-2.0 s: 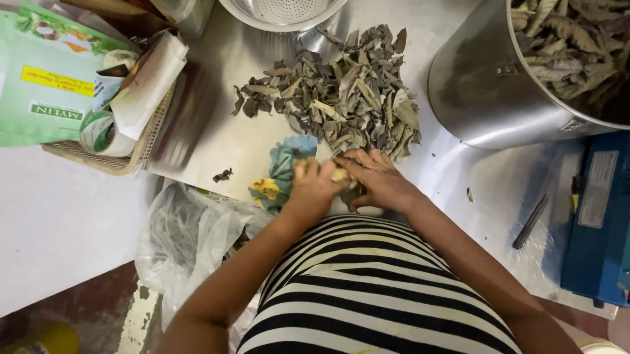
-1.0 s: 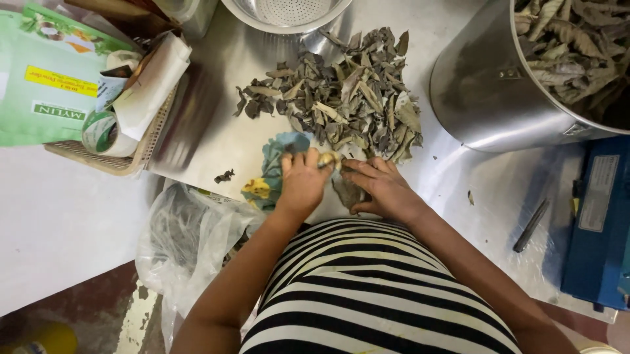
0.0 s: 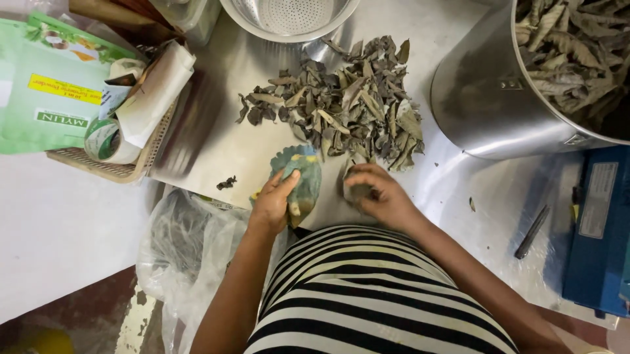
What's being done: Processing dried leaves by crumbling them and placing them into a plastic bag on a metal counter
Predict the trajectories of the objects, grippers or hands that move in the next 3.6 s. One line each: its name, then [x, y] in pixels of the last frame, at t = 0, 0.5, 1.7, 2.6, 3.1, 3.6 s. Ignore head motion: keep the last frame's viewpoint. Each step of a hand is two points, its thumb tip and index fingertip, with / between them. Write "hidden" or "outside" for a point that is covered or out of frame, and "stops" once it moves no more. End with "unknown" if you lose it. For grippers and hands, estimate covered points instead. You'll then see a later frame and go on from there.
blue and yellow cloth: [297, 179] [298, 173] [302, 169] stops
broad dried leaf: [356, 185] [351, 173] [348, 151] [354, 147] [355, 165] [357, 164]
left hand: [297, 172]/[296, 164] [346, 191]/[344, 170] [344, 186]/[346, 192] [362, 189]/[363, 188] [331, 172]/[340, 163] [341, 182]/[342, 177]
right hand: [359, 203]/[348, 184] [382, 143]/[330, 157] [383, 138]/[339, 151] [387, 141]/[348, 149] [365, 158]/[341, 157] [348, 182]/[339, 147]

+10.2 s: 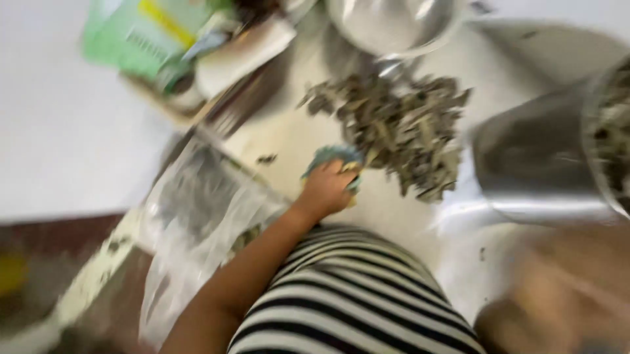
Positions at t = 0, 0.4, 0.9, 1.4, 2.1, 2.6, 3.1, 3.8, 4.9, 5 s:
gray-green dried leaf: hidden hidden hidden [455, 165] [419, 170] [388, 190] [401, 180] [397, 172] [381, 188] [381, 187]
left hand: [352, 192]/[356, 175] [345, 188]/[352, 170] [345, 186]/[352, 170] [346, 186]/[352, 169] [346, 181]/[353, 164] [364, 202]/[371, 195] [366, 193]/[374, 189] [375, 186]/[382, 186] [370, 206]/[369, 206] [369, 205]/[368, 206]
right hand: [616, 262]/[626, 291] [531, 152]/[509, 185] [506, 155]/[487, 174] [454, 176]/[469, 162] [429, 185]/[438, 181] [392, 199]/[397, 186] [415, 181]/[399, 169] [413, 176]/[401, 172] [383, 204]/[384, 186] [382, 205]/[386, 184]

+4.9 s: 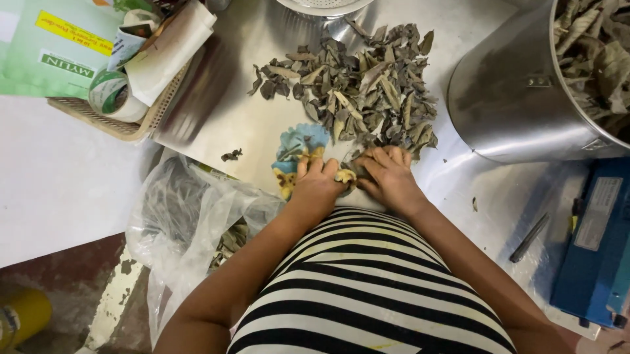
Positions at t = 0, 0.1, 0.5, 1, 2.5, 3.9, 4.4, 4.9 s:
gray-green dried leaf: [354, 165] [354, 165] [355, 165] [354, 166] [367, 144] [363, 152] [360, 143] [362, 142]
left hand: [345, 187]/[344, 187] [343, 186]/[343, 187] [344, 183]/[343, 182] [332, 171]/[331, 170] [357, 170]/[360, 159] [344, 148]/[340, 143] [360, 173]/[356, 168] [368, 175]/[367, 166]
right hand: [360, 182]/[357, 163] [359, 183]/[358, 161] [355, 185]/[348, 155] [356, 185]/[353, 144] [372, 173]/[372, 131] [373, 179]/[365, 143] [373, 177]/[370, 144] [379, 177]/[372, 144]

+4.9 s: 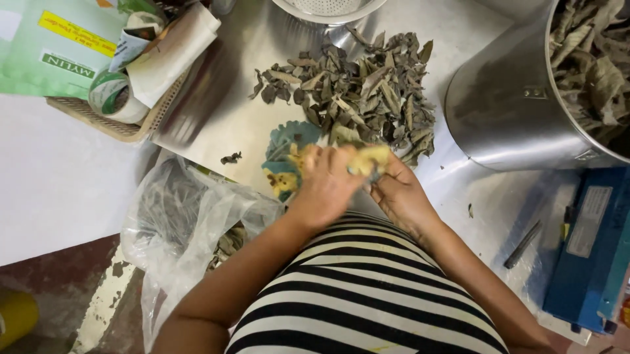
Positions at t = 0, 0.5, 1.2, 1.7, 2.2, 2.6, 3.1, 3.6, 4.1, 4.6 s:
gray-green dried leaf: [358, 149] [371, 159] [385, 165] [383, 153] [382, 152] [378, 156] [386, 181] [373, 163] [369, 156] [377, 171]
left hand: [365, 182]/[364, 173] [358, 170]/[356, 159] [373, 179]/[367, 173] [381, 195]/[378, 191] [361, 182]/[364, 179] [347, 169]/[336, 142] [373, 189]/[365, 185] [347, 171]/[344, 167] [363, 181]/[356, 171] [350, 183]/[352, 170]
right hand: [375, 183]/[368, 152] [391, 156]/[370, 139] [400, 137]/[378, 135] [396, 142]/[384, 127] [396, 154]/[385, 130] [392, 153]/[381, 127] [395, 150]/[374, 125] [376, 187]/[392, 125] [378, 183]/[395, 127] [385, 189]/[375, 138]

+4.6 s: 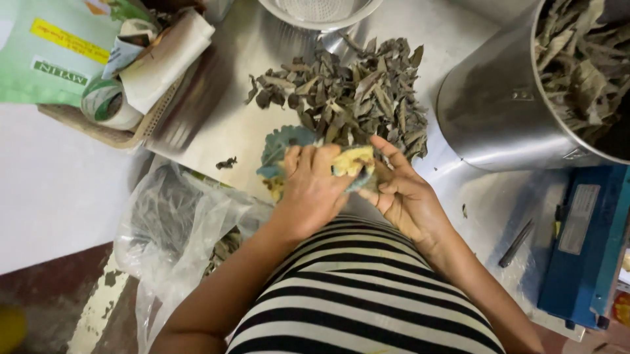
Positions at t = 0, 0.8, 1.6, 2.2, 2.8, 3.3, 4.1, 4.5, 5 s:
blue and yellow cloth: [300, 157] [309, 144] [297, 158] [294, 157] [294, 156] [294, 158] [294, 155] [298, 159] [290, 160]
gray-green dried leaf: [374, 173] [356, 164] outside hidden hidden hidden hidden hidden hidden
narrow curled dried leaf: hidden hidden hidden hidden hidden [393, 108] [410, 126] [380, 172] [347, 164]
left hand: [347, 185]/[350, 172] [314, 168]/[313, 147] [302, 189]/[311, 170] [319, 183]/[315, 167] [314, 182]/[314, 167] [320, 182]/[315, 167] [314, 170]/[310, 145] [367, 195]/[357, 178] [358, 184]/[351, 174]
right hand: [382, 191]/[372, 140] [371, 174]/[358, 156] outside [402, 137]/[399, 132] [387, 105]/[380, 84] [403, 114]/[400, 103] [439, 115]/[440, 106] [384, 161]/[383, 149] [352, 167]/[350, 156]

